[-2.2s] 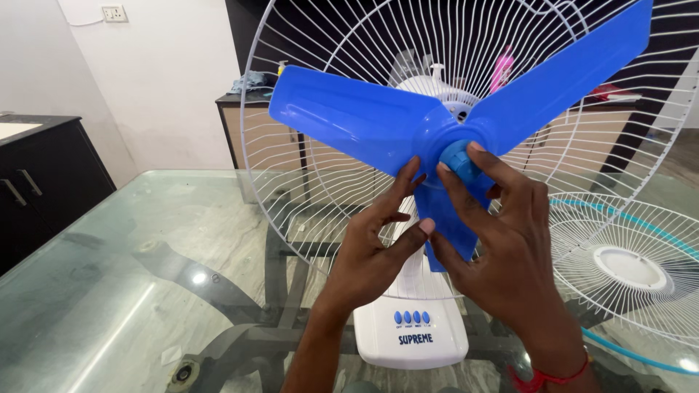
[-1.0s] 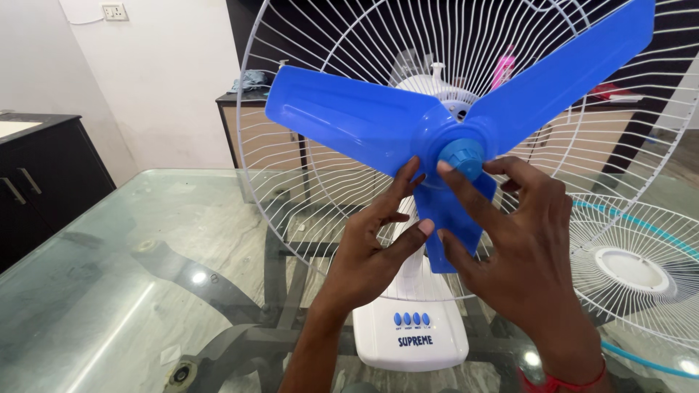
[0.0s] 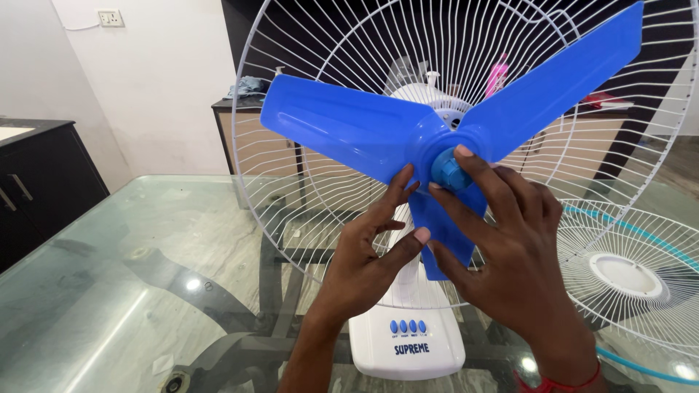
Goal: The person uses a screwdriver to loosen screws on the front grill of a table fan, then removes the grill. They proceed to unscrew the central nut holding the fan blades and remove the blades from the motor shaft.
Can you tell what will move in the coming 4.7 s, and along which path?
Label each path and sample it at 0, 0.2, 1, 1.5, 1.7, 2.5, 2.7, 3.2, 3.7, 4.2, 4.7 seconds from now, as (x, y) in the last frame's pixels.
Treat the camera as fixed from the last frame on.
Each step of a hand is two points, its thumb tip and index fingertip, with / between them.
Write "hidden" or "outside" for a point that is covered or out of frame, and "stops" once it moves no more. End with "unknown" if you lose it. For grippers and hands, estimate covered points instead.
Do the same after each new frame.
left hand: (428, 237)/(410, 167) (431, 238)/(412, 167) (482, 242)/(438, 168) (453, 236)/(428, 185) (455, 231)/(433, 182) (456, 231)/(432, 170) (458, 235)/(424, 180) (448, 254)/(419, 173) (438, 249)/(411, 173) (451, 253)/(415, 187) (444, 255)/(418, 181)
right hand: (432, 244)/(434, 192) (429, 241)/(439, 181) (433, 252)/(486, 157) (448, 240)/(510, 154) (449, 235)/(515, 156) (472, 229)/(493, 166) (471, 232)/(505, 159) (469, 236)/(487, 169) (449, 249)/(488, 150) (455, 253)/(498, 152) (470, 242)/(509, 153)

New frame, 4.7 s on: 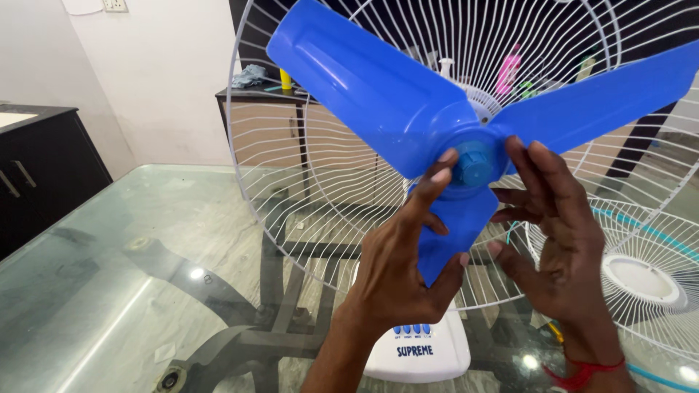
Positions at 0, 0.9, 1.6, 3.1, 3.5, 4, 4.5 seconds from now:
light blue blade nut: (472, 165) (463, 166) (460, 167) stops
blue three-blade fan propeller: (459, 133) (453, 135) (450, 136) stops
left hand: (459, 256)/(436, 177) (449, 243)/(419, 183) (449, 243)/(419, 181) (456, 250)/(425, 198) (456, 254)/(429, 180) (453, 252)/(421, 190) (459, 253)/(422, 190)
right hand: (487, 243)/(535, 148) (463, 256)/(521, 153) (463, 251)/(529, 154) (455, 250)/(533, 150) (462, 245)/(545, 158) (452, 251)/(558, 144) (461, 245)/(579, 148)

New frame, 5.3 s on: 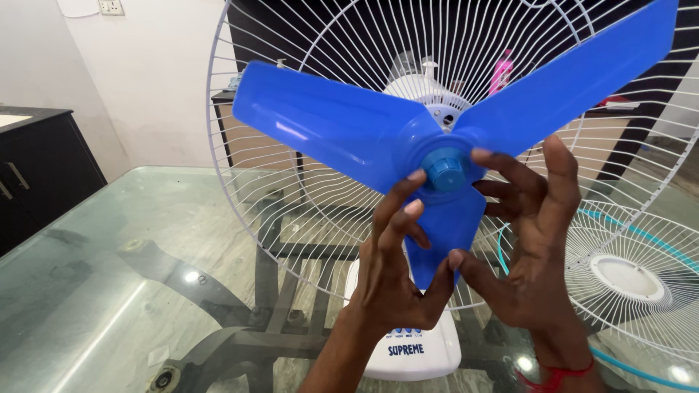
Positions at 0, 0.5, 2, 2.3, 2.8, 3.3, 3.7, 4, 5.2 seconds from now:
left hand: (455, 255)/(412, 197) (458, 257)/(417, 196) (430, 242)/(421, 186) (435, 250)/(415, 175) (424, 246)/(406, 184) (425, 244)/(394, 177) (436, 251)/(416, 174) (429, 241)/(403, 180) (448, 251)/(435, 185)
right hand: (450, 251)/(553, 145) (452, 247)/(541, 147) (455, 248)/(494, 159) (468, 237)/(490, 167) (450, 245)/(483, 155) (461, 240)/(502, 154) (471, 234)/(489, 167) (463, 239)/(508, 151) (475, 226)/(503, 158)

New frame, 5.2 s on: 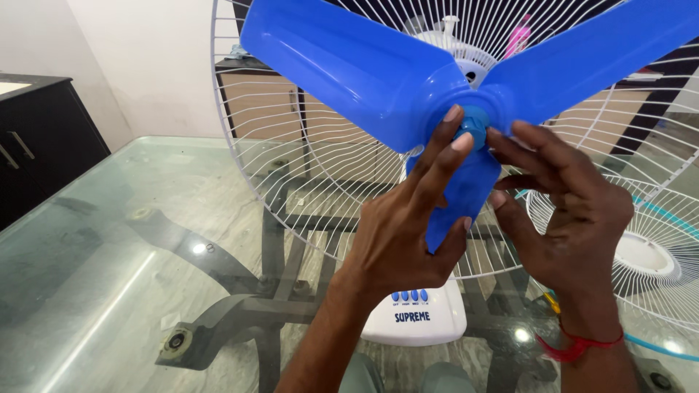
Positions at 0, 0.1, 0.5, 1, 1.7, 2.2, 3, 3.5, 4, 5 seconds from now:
left hand: (459, 218)/(450, 145) (459, 208)/(443, 143) (446, 199)/(435, 142) (454, 208)/(430, 157) (470, 226)/(445, 169) (465, 229)/(441, 155) (450, 206)/(430, 140) (451, 215)/(435, 142) (460, 215)/(435, 148) (460, 215)/(447, 142)
right hand: (488, 193)/(525, 118) (488, 197)/(539, 114) (473, 202)/(509, 127) (470, 210)/(531, 116) (471, 204)/(546, 109) (482, 196)/(531, 118) (466, 199)/(513, 119) (480, 193)/(538, 120) (461, 206)/(556, 106) (485, 191)/(587, 103)

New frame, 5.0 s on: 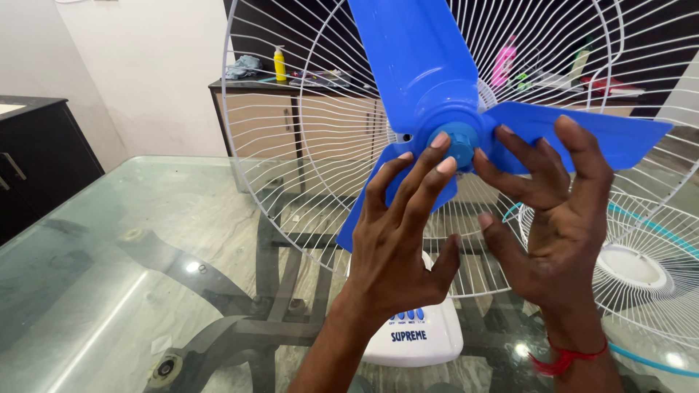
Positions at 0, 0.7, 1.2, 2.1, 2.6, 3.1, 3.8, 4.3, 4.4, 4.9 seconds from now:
left hand: (453, 237)/(438, 168) (454, 238)/(436, 164) (454, 225)/(432, 158) (453, 227)/(424, 152) (448, 228)/(427, 151) (448, 221)/(431, 151) (444, 226)/(428, 153) (443, 219)/(434, 156) (445, 225)/(434, 153) (449, 224)/(431, 152)
right hand: (477, 214)/(569, 132) (473, 214)/(532, 134) (450, 229)/(474, 152) (450, 219)/(472, 159) (448, 225)/(452, 200) (456, 219)/(472, 159) (452, 218)/(466, 165) (446, 218)/(470, 154) stops

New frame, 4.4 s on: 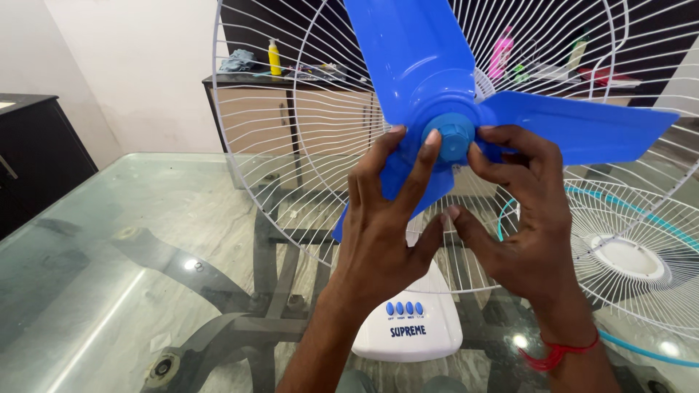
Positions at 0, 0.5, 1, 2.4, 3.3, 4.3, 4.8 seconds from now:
right hand: (448, 209)/(466, 154) (446, 214)/(467, 152) (441, 218)/(466, 148) (441, 216)/(477, 145) (441, 211)/(471, 148) (436, 212)/(472, 133) (438, 215)/(477, 135)

